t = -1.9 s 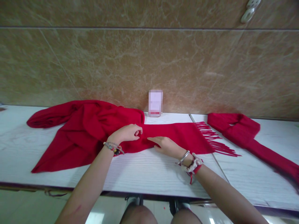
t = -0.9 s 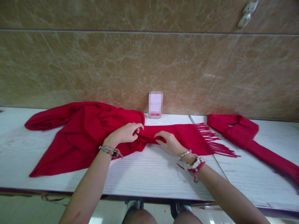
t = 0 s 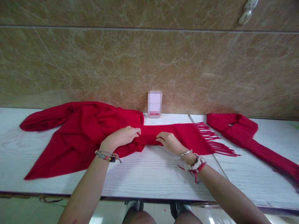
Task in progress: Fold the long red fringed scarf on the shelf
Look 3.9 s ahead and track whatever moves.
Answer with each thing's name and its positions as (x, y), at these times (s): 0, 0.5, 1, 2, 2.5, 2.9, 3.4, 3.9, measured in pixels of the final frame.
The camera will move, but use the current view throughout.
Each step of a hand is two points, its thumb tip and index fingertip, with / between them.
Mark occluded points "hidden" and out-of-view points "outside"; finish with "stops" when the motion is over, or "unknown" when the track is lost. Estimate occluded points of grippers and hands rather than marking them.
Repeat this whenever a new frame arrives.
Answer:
left hand: (137, 135)/(139, 137) (138, 136)/(138, 139) (130, 140)/(132, 142) (125, 140)/(129, 140) (124, 149)/(128, 149) (123, 153)/(125, 153) (135, 128)/(136, 125) (139, 126)/(137, 126)
right hand: (156, 139)/(154, 141) (144, 139)/(144, 139) (145, 139)/(146, 141) (143, 142)/(141, 138) (141, 146)/(142, 147) (136, 155)/(137, 155) (135, 156)/(137, 157) (135, 154)/(136, 155)

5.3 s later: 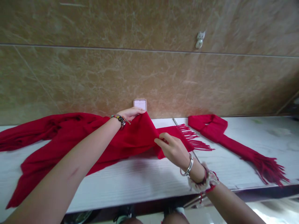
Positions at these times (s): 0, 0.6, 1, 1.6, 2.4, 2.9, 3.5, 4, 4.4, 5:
long red fringed scarf: (93, 129) (114, 137) (115, 136) (113, 137) (115, 136) (114, 137) (111, 138) stops
left hand: (147, 113)/(147, 114) (175, 124)/(176, 125) (175, 126)/(175, 122) (152, 146)/(165, 143) (158, 147)/(161, 140) (158, 155)/(161, 156) (160, 152)/(158, 141) (161, 152)/(159, 141) (161, 153)/(160, 141) (163, 158)/(161, 144)
right hand: (160, 142)/(154, 143) (195, 144)/(188, 144) (195, 146)/(185, 140) (191, 146)/(184, 145) (171, 142)/(169, 143) (175, 154)/(173, 154) (166, 137)/(164, 130) (157, 129)/(156, 129) (156, 125)/(155, 127) (152, 131)/(151, 131)

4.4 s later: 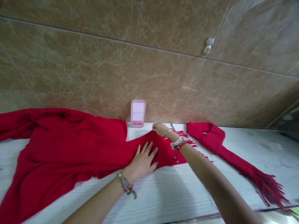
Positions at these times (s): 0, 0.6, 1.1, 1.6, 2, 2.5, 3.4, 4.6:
left hand: (157, 164)/(157, 149) (159, 170)/(157, 152) (143, 158)/(150, 158) (156, 165)/(157, 154) (142, 154)/(153, 154) (151, 158)/(157, 151) (150, 157)/(154, 157) (152, 166)/(158, 157)
right hand: (153, 131)/(152, 131) (148, 136)/(147, 136) (150, 125)/(149, 127) (158, 130)/(154, 128) (160, 142)/(160, 134) (161, 142)/(162, 134) (162, 141)/(162, 134) (164, 141)/(164, 134)

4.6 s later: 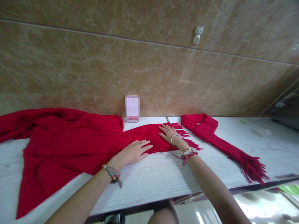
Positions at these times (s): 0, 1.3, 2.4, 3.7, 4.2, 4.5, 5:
long red fringed scarf: (96, 137) (100, 135) (98, 132) (95, 142) (91, 121) (94, 134) (100, 131)
left hand: (147, 156)/(153, 148) (149, 127)/(149, 128) (131, 141)/(134, 131) unknown
right hand: (159, 133)/(159, 127) (157, 137)/(157, 127) (156, 140)/(154, 131) (152, 144)/(149, 134) stops

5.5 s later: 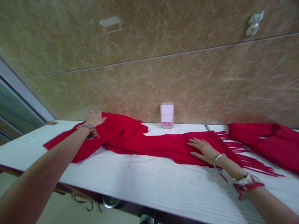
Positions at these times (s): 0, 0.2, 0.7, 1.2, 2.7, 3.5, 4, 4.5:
long red fringed scarf: (128, 134) (125, 129) (129, 135) (131, 136) (132, 133) (124, 135) (124, 140) (125, 137)
left hand: (114, 116)/(113, 113) (141, 139)/(143, 130) (160, 156)/(167, 145) (168, 146)/(172, 141) (160, 141)/(164, 140) (99, 129)/(103, 126) (155, 159)/(160, 153) (166, 156)/(165, 157)
right hand: (189, 153)/(185, 144) (188, 156)/(182, 145) (188, 153)/(183, 154) (187, 162)/(182, 156) (189, 149)/(187, 151) (193, 149)/(192, 152) (191, 158)/(188, 161) (196, 149)/(193, 150)

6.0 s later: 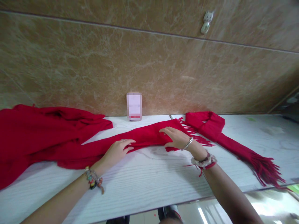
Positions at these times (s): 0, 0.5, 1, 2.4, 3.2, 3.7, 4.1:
long red fringed scarf: (69, 142) (74, 140) (80, 139) (76, 139) (71, 140) stops
left hand: (132, 146)/(136, 142) (143, 144)/(144, 134) (160, 135)/(161, 136) (158, 146)/(163, 146) (158, 160)/(163, 155) (159, 160)/(163, 154) (161, 160)/(163, 153)
right hand: (164, 144)/(158, 134) (169, 136)/(164, 133) (171, 138)/(168, 133) unknown

